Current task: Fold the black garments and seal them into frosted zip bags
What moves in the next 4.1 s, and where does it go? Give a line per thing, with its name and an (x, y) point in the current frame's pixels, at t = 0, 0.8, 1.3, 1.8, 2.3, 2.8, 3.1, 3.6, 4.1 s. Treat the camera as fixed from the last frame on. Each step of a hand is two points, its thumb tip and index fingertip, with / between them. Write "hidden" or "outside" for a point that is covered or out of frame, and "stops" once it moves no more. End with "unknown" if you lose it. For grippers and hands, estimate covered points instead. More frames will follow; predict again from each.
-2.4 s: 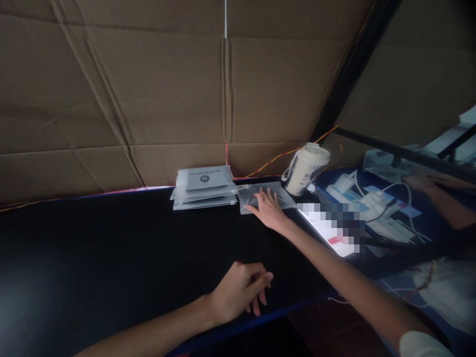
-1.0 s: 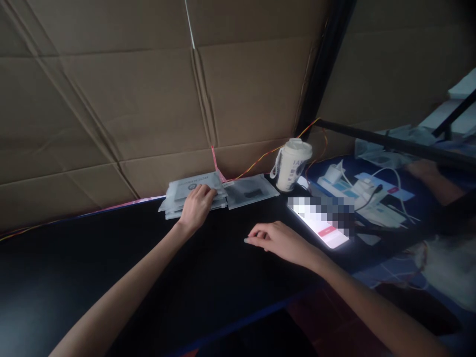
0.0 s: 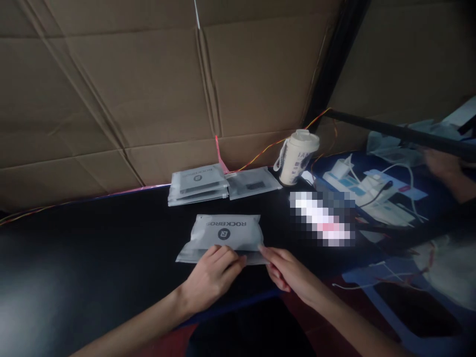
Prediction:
frosted ROCKBROS zip bag: (223, 238) (251, 253) (251, 252) (255, 252) stops
left hand: (239, 265)/(244, 264) (206, 233)/(211, 230) (225, 255)/(221, 261) (194, 204)/(195, 199) (192, 195)/(194, 197) (193, 195)/(195, 195) (191, 202)/(195, 202) (197, 200)/(203, 199) (195, 193)/(201, 192)
right hand: (259, 245)/(270, 267) (259, 320)/(271, 351) (267, 232)/(271, 229) (253, 204)/(254, 201) (228, 188)/(223, 191) (228, 189)/(220, 191) (226, 191)/(220, 192) (224, 194)/(220, 193) (226, 191)/(218, 188)

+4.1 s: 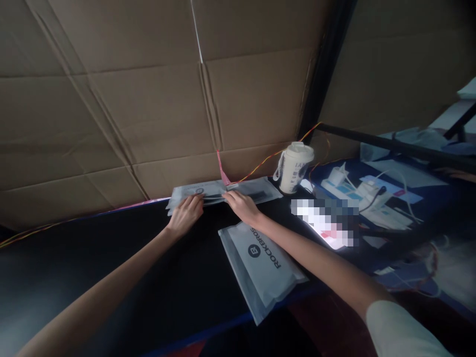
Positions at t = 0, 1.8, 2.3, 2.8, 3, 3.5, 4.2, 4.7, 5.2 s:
frosted ROCKBROS zip bag: (261, 263) (259, 261) (259, 261) (263, 254) (264, 250) (265, 259) (292, 242) (284, 238) (285, 238)
stack of frosted zip bags: (198, 196) hidden (119, 280) (117, 282) (120, 277) stops
black garment: hidden hidden hidden hidden hidden hidden (214, 260) (223, 250) (235, 250)
right hand: (229, 201)/(221, 198) (258, 240)/(267, 228) (263, 244)/(273, 238) (270, 234)/(282, 245) (273, 230)/(281, 241) (278, 240)/(274, 248) (296, 222)/(302, 207) (264, 245)/(266, 219) (265, 241)/(261, 220)

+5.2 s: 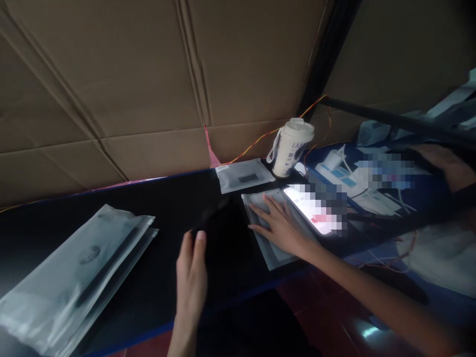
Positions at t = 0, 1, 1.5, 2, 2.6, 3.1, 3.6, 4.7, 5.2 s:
frosted ROCKBROS zip bag: (274, 225) (304, 229) stops
black garment: (219, 238) (194, 244) (196, 249) (209, 214) (223, 214) (226, 210) (234, 242) (235, 242) (236, 246)
left hand: (201, 233)/(203, 224) (208, 246)/(209, 237) (195, 267)/(193, 254) (172, 221)/(175, 214) (184, 214)/(174, 204) (175, 208)/(172, 208) (188, 271)/(184, 253) (238, 230)/(230, 203) (234, 228)/(225, 203)
right hand: (252, 227)/(250, 206) (224, 225)/(232, 216) (214, 227)/(218, 227) (230, 176)/(228, 169) (267, 191)/(274, 182) (283, 180)/(278, 175) (321, 263)/(306, 270) (239, 215)/(245, 196) (241, 213)/(249, 193)

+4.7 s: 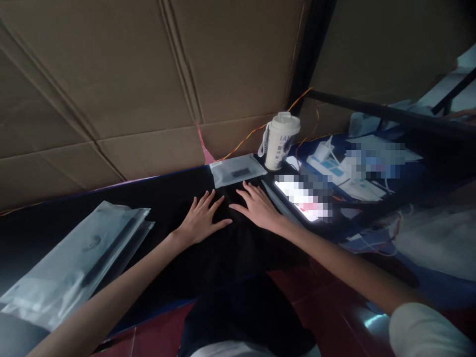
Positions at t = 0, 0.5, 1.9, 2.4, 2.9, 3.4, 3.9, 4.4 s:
black garment: (229, 233) (230, 237) (215, 243) (216, 244) (222, 245) (216, 250) (214, 253) (220, 252)
left hand: (231, 221)/(224, 197) (227, 220)/(219, 197) (208, 192)/(207, 185) (205, 192)/(198, 194) (170, 213)/(174, 204) (172, 231)/(165, 204) (171, 245)/(175, 228) (181, 304)/(192, 273)
right hand: (232, 207)/(238, 190) (234, 205)/(242, 186) (234, 236)/(234, 210) (235, 236)/(234, 211) (221, 222)/(224, 204) (183, 207)/(179, 204) (175, 215)/(174, 197) (281, 281)/(268, 251)

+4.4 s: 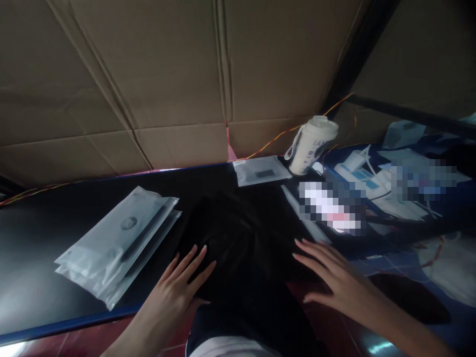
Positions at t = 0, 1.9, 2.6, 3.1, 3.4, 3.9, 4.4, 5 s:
black garment: (242, 248) (232, 211) (236, 213) (233, 217) (232, 220) (232, 231) (230, 229) (233, 214)
right hand: (302, 286)/(291, 254) (297, 198)/(289, 189) (299, 194)/(293, 179) (274, 211)/(273, 197) (274, 212)/(271, 198) (273, 213)/(268, 200) stops

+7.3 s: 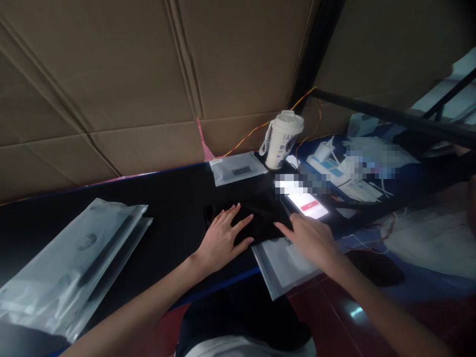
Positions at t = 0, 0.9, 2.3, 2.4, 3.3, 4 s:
frosted ROCKBROS zip bag: (288, 262) (288, 262) (288, 262) (288, 262) (279, 241) (253, 222)
black garment: (251, 214) (223, 231) (221, 239) (219, 225) (210, 232) (155, 254)
left hand: (252, 239)/(252, 217) (218, 199)/(219, 199) (220, 227)/(229, 224) (217, 215)/(231, 203) (201, 251)/(222, 221) (166, 277)/(155, 252)
right hand: (278, 222)/(292, 231) (230, 243)/(223, 245) (243, 261)/(230, 266) (252, 248)/(242, 244) (251, 242)/(246, 232) (251, 243)/(236, 238)

